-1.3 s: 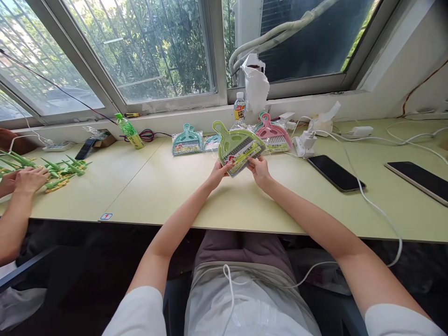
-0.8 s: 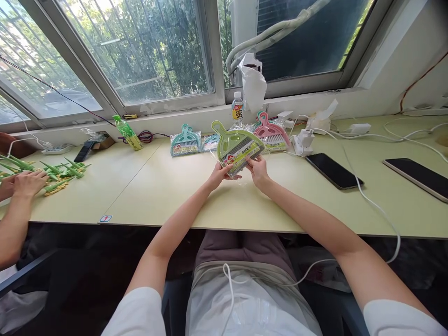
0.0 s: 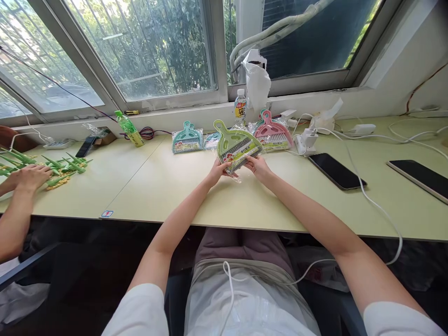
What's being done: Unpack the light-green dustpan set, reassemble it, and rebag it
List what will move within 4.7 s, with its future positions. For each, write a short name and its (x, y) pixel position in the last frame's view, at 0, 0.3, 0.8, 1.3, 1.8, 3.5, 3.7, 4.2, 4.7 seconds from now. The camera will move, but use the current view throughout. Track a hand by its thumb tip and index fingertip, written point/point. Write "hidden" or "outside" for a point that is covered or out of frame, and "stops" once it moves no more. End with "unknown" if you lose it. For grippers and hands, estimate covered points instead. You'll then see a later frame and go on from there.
light-green dustpan set in clear bag: (237, 147) (236, 149) (227, 151) (228, 152) (230, 152) (232, 152) (232, 151) (246, 152) (278, 144)
left hand: (234, 163)/(235, 157) (232, 163)/(232, 156) (219, 160)/(221, 153) (218, 162)/(220, 158) (221, 165)/(226, 163) (223, 161)/(216, 149) (222, 160)/(215, 149) (232, 161)/(229, 154) (267, 154)/(264, 148)
right hand: (244, 155)/(248, 154) (246, 154)/(247, 155) (259, 151)/(253, 143) (247, 153)/(244, 149) (249, 150)/(246, 152) (246, 156)/(246, 154) (245, 156)/(245, 153) (255, 162)/(258, 159) unknown

